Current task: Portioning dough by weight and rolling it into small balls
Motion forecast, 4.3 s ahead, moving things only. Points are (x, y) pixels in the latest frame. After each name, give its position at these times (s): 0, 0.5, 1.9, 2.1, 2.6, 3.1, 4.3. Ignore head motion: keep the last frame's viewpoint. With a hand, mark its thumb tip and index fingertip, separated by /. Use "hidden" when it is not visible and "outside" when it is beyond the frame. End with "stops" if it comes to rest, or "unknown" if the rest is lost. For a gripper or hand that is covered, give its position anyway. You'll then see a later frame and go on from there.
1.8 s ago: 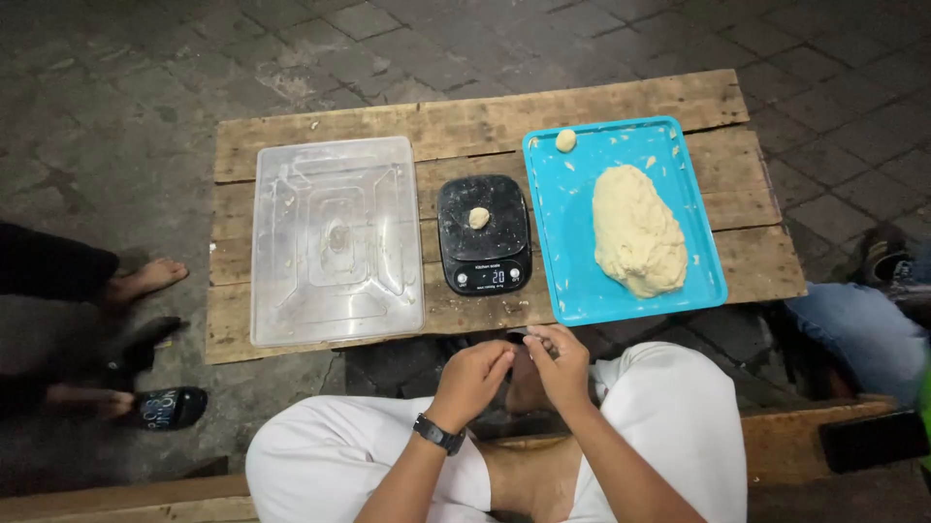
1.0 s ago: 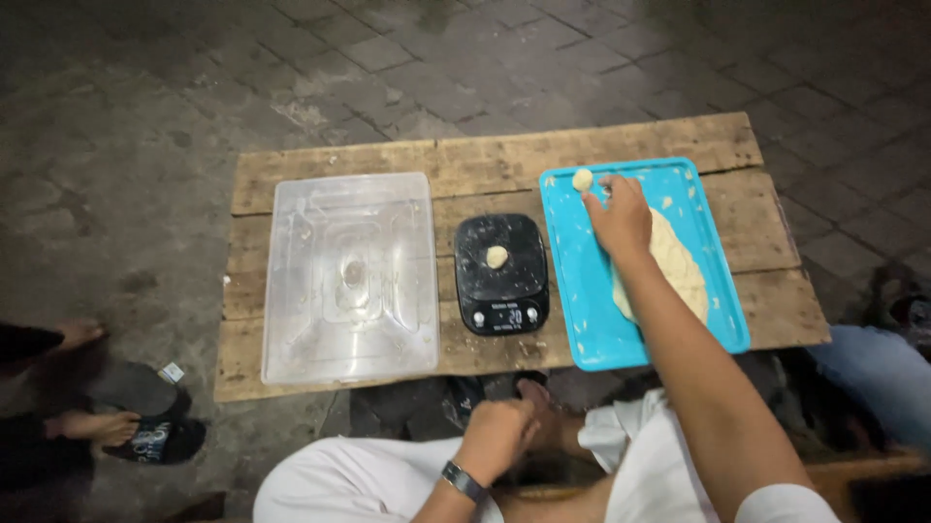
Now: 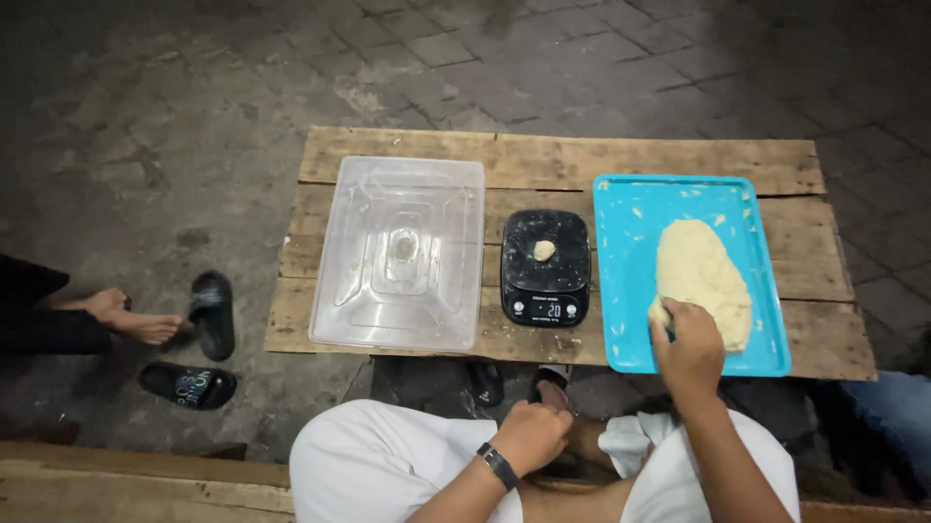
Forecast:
small dough ball: (544, 250) (544, 250) hidden hidden hidden (577, 421) (457, 350)
small dough ball: (659, 312) hidden (667, 350) stops
left hand: (563, 441)/(557, 424) (559, 433)/(548, 432) (586, 374)/(593, 369) (561, 384)/(591, 364) (563, 412)/(584, 376) (551, 398)/(592, 378) (463, 323)/(470, 319)
right hand: (656, 318)/(665, 300) (659, 316)/(659, 309) (591, 421)/(610, 324) (580, 431)/(601, 327) (530, 499)/(555, 384) (565, 444)/(586, 358) (575, 401)/(582, 399)

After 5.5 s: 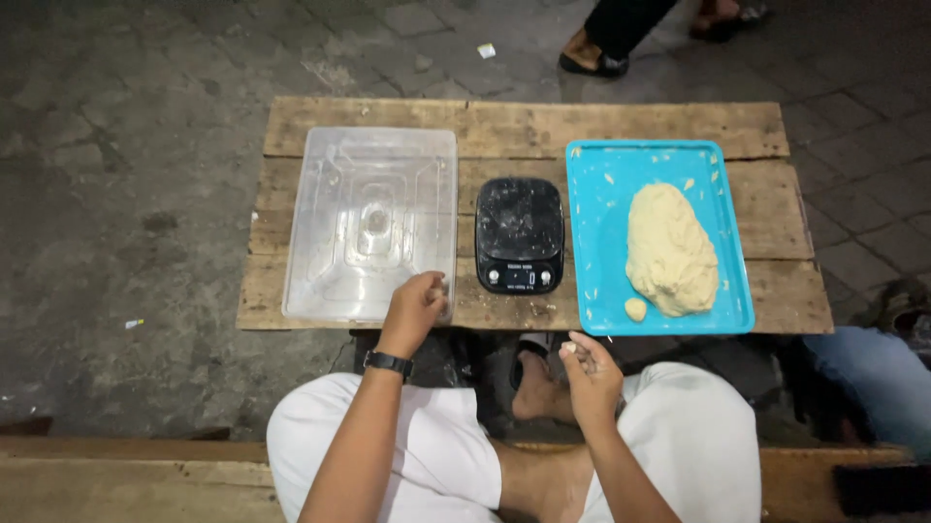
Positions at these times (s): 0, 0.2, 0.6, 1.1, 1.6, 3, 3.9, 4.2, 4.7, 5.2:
small dough ball: (636, 309) (636, 309) (636, 309) (638, 306) (651, 308) hidden hidden hidden (550, 402) (547, 395)
left hand: (442, 296)/(444, 274) (445, 304)/(453, 287) (448, 309)/(446, 296) (496, 321)/(487, 324) (602, 350)/(598, 342) (577, 379)/(592, 368) (555, 416)/(561, 368) (566, 390)/(574, 372) (549, 372)/(563, 366) (535, 364)/(563, 358)
right hand: (565, 350)/(572, 332) (569, 346)/(576, 330) (560, 353)/(579, 329) (630, 313)/(656, 303) (639, 313)/(657, 305) (564, 442)/(566, 361) (565, 414)/(574, 344) (548, 441)/(548, 366) (547, 413)/(560, 344) (550, 413)/(558, 344)

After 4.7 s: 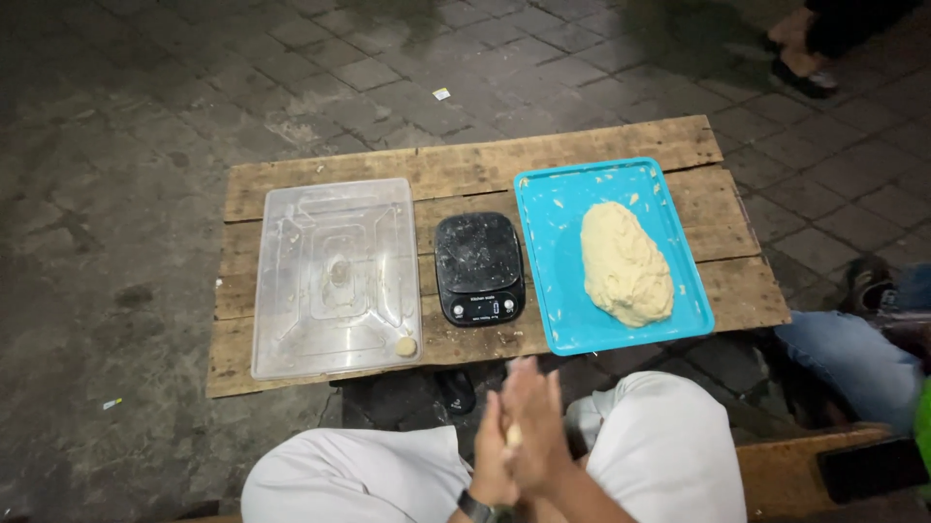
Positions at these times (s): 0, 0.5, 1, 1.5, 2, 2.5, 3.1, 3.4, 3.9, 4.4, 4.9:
small dough ball: (514, 434) (512, 427) (510, 419) (508, 413) (489, 335) (471, 261) (471, 261) (471, 261) (517, 330) (513, 379) (517, 374)
left hand: (516, 403)/(530, 394) (499, 397)/(527, 387) (528, 399)/(540, 399) (504, 380)/(518, 391) (481, 283)/(489, 284) (498, 292)/(495, 274) (529, 391)/(532, 383) (493, 314)/(498, 292) (512, 316)/(513, 338) (522, 366)/(513, 389) (502, 349)/(499, 373)
right hand: (507, 447)/(514, 375) (507, 447)/(509, 376) (493, 458)/(484, 389) (555, 378)/(571, 363) (554, 371)/(558, 364) (563, 368)/(563, 354) (557, 377)/(550, 356) (545, 378)/(555, 361) (544, 372)/(550, 348) (523, 391)/(520, 386) (573, 374)/(570, 370)

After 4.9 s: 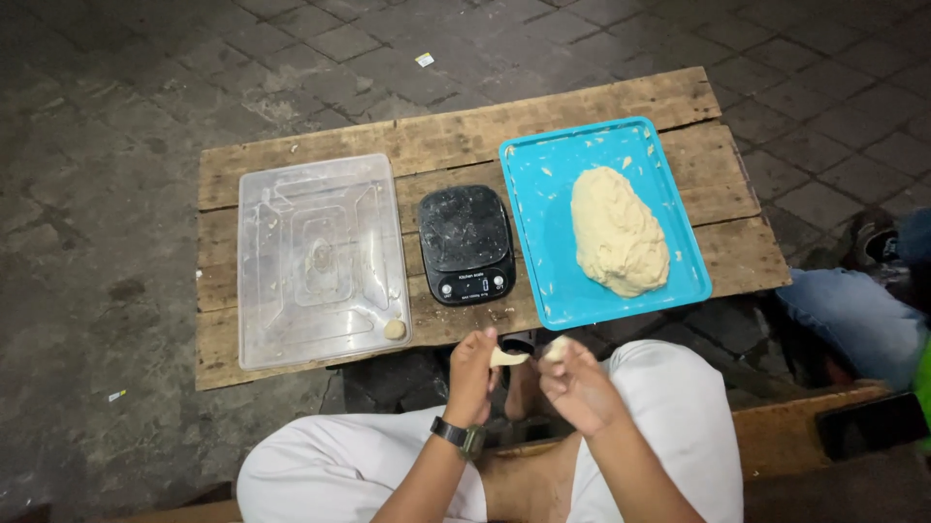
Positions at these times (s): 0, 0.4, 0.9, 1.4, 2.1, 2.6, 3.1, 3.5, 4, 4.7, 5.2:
small dough ball: (505, 356) (465, 328) (459, 271) (454, 225) (444, 230) stops
tiny dough scrap: (556, 349) (625, 295) hidden hidden hidden hidden hidden hidden hidden hidden (590, 288)
left hand: (490, 330)/(487, 354) (488, 316)/(486, 310) (468, 224)/(459, 230) (453, 250)/(454, 223) (412, 250)/(413, 242) unknown
right hand: (564, 353)/(560, 348) (611, 301)/(624, 290) (622, 272)/(646, 253) (612, 269)/(630, 250) (619, 266)/(640, 244) (620, 267)/(642, 246) (635, 265)/(644, 253) (621, 269)/(637, 248) (638, 269)/(654, 254) (650, 248)/(652, 242) (606, 284)/(607, 286)

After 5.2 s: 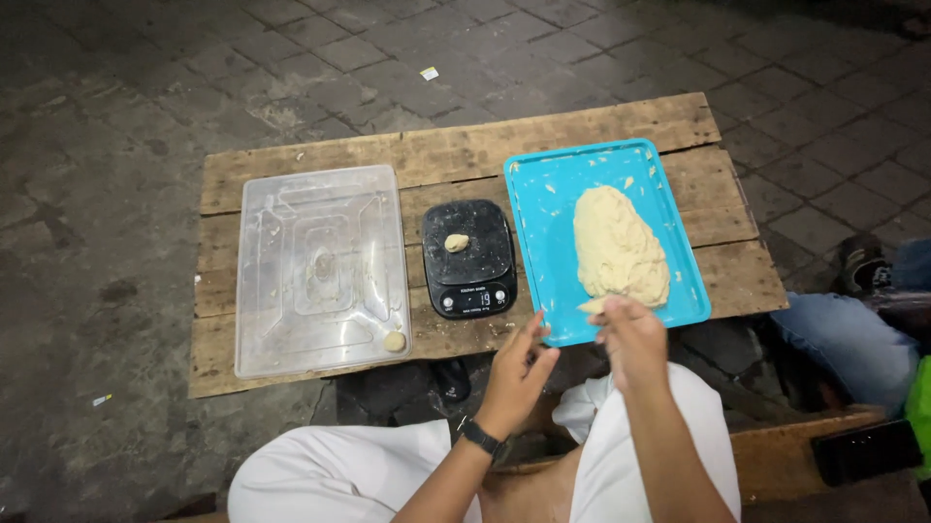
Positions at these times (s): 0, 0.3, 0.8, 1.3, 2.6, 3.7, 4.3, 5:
tiny dough scrap: (592, 305) (554, 337) (540, 364) hidden hidden hidden hidden hidden
left hand: (551, 352)/(544, 314) (549, 350)/(546, 332) (524, 369)/(526, 365) (526, 376)/(530, 379) (470, 244)/(457, 249) (431, 303)/(432, 306) (508, 343)/(512, 334) (526, 356)/(532, 357)
right hand: (608, 302)/(609, 304) (567, 331)/(561, 329) (531, 363)/(528, 359) (537, 379)/(538, 389) (679, 270)/(671, 269) (658, 280)/(668, 279) (629, 283)/(644, 274) (532, 360)/(531, 351)

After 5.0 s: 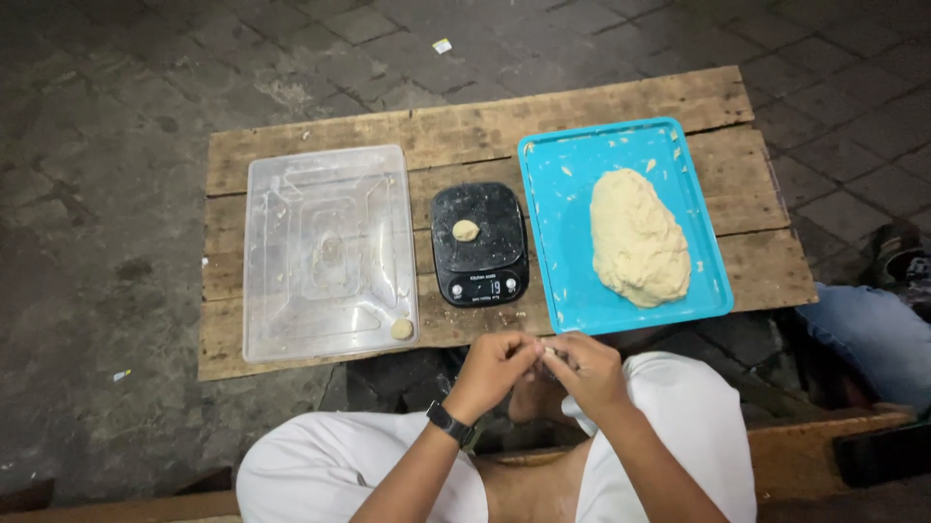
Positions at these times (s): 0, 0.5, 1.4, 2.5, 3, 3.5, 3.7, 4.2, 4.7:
small dough ball: (465, 230) (465, 230) (469, 228) (463, 228) (505, 300) (556, 387) (530, 421) hidden hidden
left hand: (536, 347)/(542, 348) (479, 262)/(476, 257) (464, 227)/(459, 228) (430, 241)/(435, 250) (473, 231)/(468, 224) (545, 383)/(557, 365) (503, 400)/(537, 375) (513, 404)/(530, 371) (502, 408)/(527, 377)
right hand: (542, 351)/(542, 342) (547, 346)/(546, 341) (643, 255)/(649, 252) (671, 268)/(683, 262) (665, 273)/(687, 261) (562, 386)/(562, 311) (533, 465)/(529, 360) outside/(507, 406) (516, 501)/(524, 388)

